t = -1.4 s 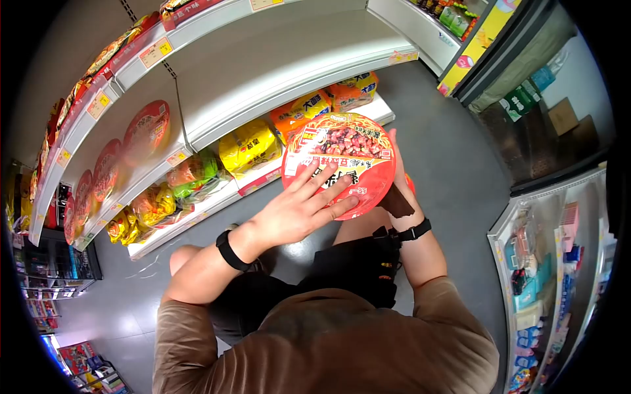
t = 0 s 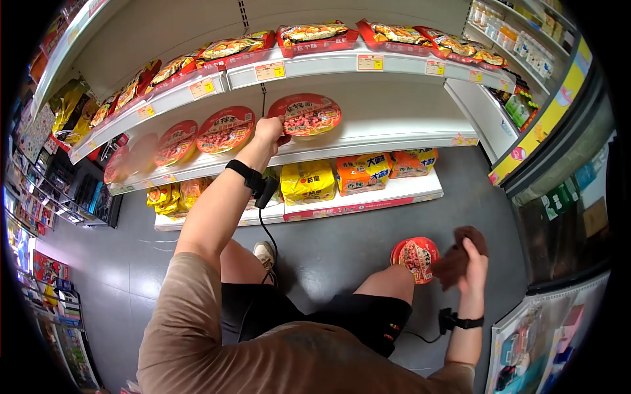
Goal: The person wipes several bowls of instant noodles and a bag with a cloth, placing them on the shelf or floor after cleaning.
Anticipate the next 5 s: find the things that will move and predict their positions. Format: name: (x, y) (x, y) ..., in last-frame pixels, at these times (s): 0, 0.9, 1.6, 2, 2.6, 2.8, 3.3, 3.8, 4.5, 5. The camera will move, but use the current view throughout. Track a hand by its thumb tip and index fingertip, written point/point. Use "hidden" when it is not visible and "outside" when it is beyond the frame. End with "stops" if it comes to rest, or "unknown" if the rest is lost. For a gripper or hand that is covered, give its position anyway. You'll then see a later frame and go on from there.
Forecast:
brown cloth: (457, 258) (453, 300) (426, 296) (421, 293) (450, 283) (491, 281) (565, 272) hidden (398, 165) (355, 174)
red-lidded yellow noodle bowl: (305, 116) (290, 119) stops
red-lidded yellow noodle bowl: (417, 259) (417, 259) (417, 259) (419, 259) (436, 256) (468, 254) (527, 242) (560, 245) (328, 145) (351, 169)
left hand: (282, 115)/(284, 119) (305, 143)/(301, 124) (312, 159)/(302, 131) (304, 152)/(298, 133) (332, 171)/(323, 158) (340, 180)/(337, 170) (353, 174)/(354, 167) (339, 147)/(349, 154) (280, 154)/(310, 131) (316, 153)/(341, 148)
right hand: (467, 241)/(468, 230) (468, 280)/(464, 281) (431, 275)/(432, 280) (427, 275)/(428, 281) (452, 264)/(452, 263) (489, 262)/(489, 259) (562, 248)/(562, 237) (598, 245)/(600, 230) (389, 123)/(382, 129) (334, 195)/(336, 177)

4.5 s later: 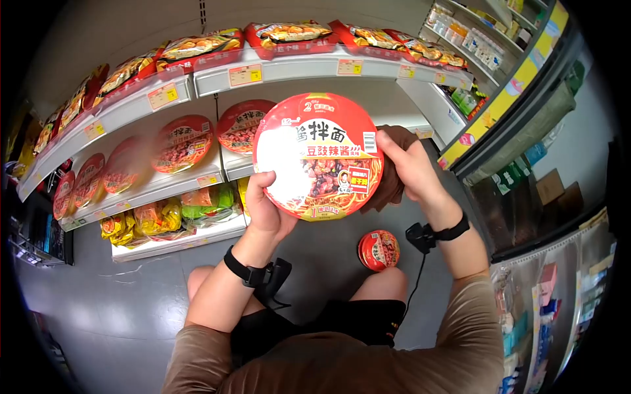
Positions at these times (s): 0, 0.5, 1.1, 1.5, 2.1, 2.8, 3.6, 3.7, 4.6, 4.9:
brown cloth: (390, 171) (344, 184) (346, 172) (339, 176) (351, 201) (345, 198) (400, 211) (404, 209) (384, 196) (376, 208)
red-lidded yellow noodle bowl: (318, 157) (334, 177) (345, 198) (343, 195) (330, 179) (328, 178) (359, 198) (364, 206) (357, 209) (358, 217)
left hand: (272, 172)/(295, 142) (298, 164)/(322, 156) (322, 178)/(325, 159) (320, 182)/(322, 159) (307, 165)/(311, 151) (306, 167)/(311, 150) (343, 206)/(327, 164) (350, 260)/(365, 210) (357, 220)/(355, 205) (357, 215)/(351, 205)
right hand: (381, 131)/(370, 136) (326, 207)/(324, 188) (329, 197)/(322, 178) (327, 209)/(319, 186) (334, 211)/(335, 195) (331, 218)/(328, 201) (398, 183)/(382, 173) (400, 184)/(384, 180) (381, 192)/(383, 180) (370, 197)/(369, 188)

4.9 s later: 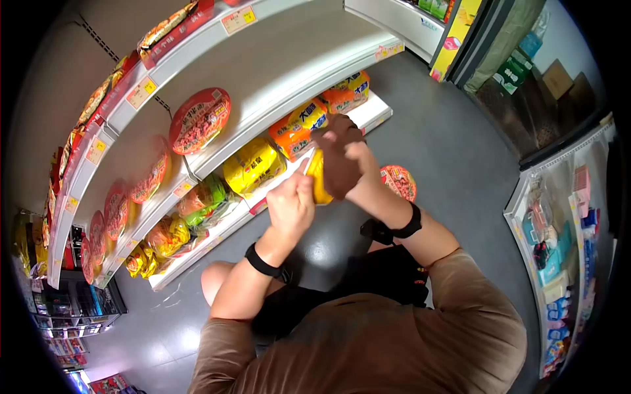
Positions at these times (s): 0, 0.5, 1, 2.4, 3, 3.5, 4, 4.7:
brown cloth: (337, 156) (355, 126) (325, 148) (334, 149) (326, 155) (341, 152) (320, 160) (357, 132)
red-lidded yellow noodle bowl: (322, 172) (327, 159) (311, 172) (325, 169) (318, 181) (334, 177) (321, 189) (340, 165)
left hand: (312, 174)/(309, 162) (300, 174)/(298, 186) (283, 167)/(293, 186) (322, 173)/(315, 157) (302, 155)/(317, 162) (327, 168)/(323, 145) (302, 163)/(313, 155) (343, 202)/(335, 151)
right hand: (323, 146)/(320, 136) (336, 113)/(320, 128) (305, 170)/(307, 159) (321, 156)/(319, 139) (323, 173)/(324, 159) (331, 158)/(335, 161) (322, 178)/(330, 176) (350, 126)/(336, 134)

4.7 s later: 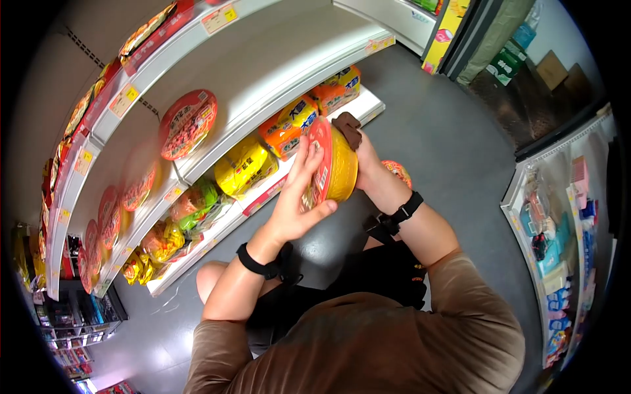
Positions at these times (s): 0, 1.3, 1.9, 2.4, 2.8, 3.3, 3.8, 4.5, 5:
brown cloth: (347, 129) (329, 147) (313, 161) (283, 175) (300, 174) hidden hidden (425, 154) (452, 195)
red-lidded yellow noodle bowl: (329, 164) (316, 177) (282, 169) (270, 151) (273, 153) (329, 160) (336, 149) (291, 51) (249, 73)
left hand: (334, 203)/(323, 150) (283, 157)/(305, 158) (239, 157)/(262, 152) (240, 163)/(255, 163) (224, 157)/(245, 151) (335, 216)/(348, 193) (341, 215)/(356, 185) (302, 85)/(312, 55) (267, 90)/(269, 67)
right hand: (339, 124)/(324, 132) (339, 138)/(332, 144) (306, 183)/(301, 168) (283, 206)/(276, 174) (301, 184)/(298, 152) (387, 123)/(338, 135) (392, 125)/(361, 124) (457, 116)/(425, 123) (465, 169)/(454, 176)

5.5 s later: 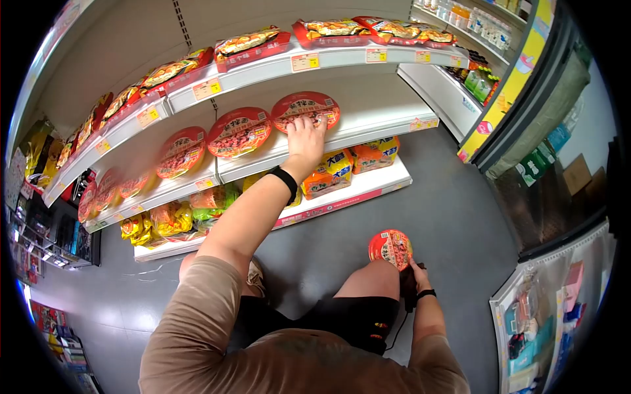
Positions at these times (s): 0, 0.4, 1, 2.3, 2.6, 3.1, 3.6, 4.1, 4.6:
brown cloth: (408, 282) (400, 288) (401, 285) (442, 251) (425, 219) (375, 189) (362, 173) (345, 188) (329, 200)
red-lidded yellow noodle bowl: (390, 249) (393, 248) (394, 248) (407, 197) (351, 173) (338, 200) (342, 205) (344, 219) (325, 212)
left hand: (314, 134)/(323, 116) (332, 142)/(319, 117) outside (362, 215)/(376, 204) (311, 165)/(333, 159) (301, 185)/(325, 182) (304, 188)/(327, 182) (313, 199)/(332, 187) (296, 209)/(313, 187)
right hand: (411, 259)/(411, 266) (398, 263)/(401, 266) (401, 262)/(400, 266) (447, 219)/(439, 203) (449, 204)/(435, 195) (352, 215)/(368, 197) (349, 194)/(355, 198) (320, 216)/(333, 218) (309, 223)/(318, 223)

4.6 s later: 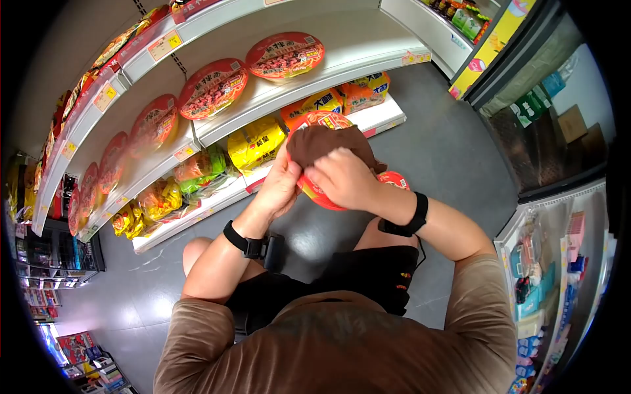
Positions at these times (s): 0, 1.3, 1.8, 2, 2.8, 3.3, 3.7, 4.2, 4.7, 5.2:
brown cloth: (328, 146) (348, 122) (309, 149) (307, 158) (349, 137) (334, 128) (357, 155) (376, 162) (398, 155) (371, 160)
red-lidded yellow noodle bowl: (328, 161) (313, 141) (305, 140) (308, 141) (314, 145) (324, 166) (306, 143) (321, 150) (350, 169) (347, 169)
left hand: (292, 162)/(307, 132) (277, 148)/(280, 119) (259, 141)/(284, 125) (247, 141)/(293, 129) (276, 138)/(293, 124) (292, 147)/(302, 131) (262, 136)/(285, 125) (272, 134)/(301, 130) (333, 216)/(339, 171) (339, 188)/(329, 166)
right hand: (309, 175)/(319, 174) (332, 142)/(342, 148) (289, 181)/(302, 182) (287, 198)/(300, 189) (339, 159)/(350, 164) (324, 155)/(331, 150) (367, 128)/(351, 118) (377, 123)/(352, 116) (397, 133)/(372, 128) (382, 120)/(361, 132)

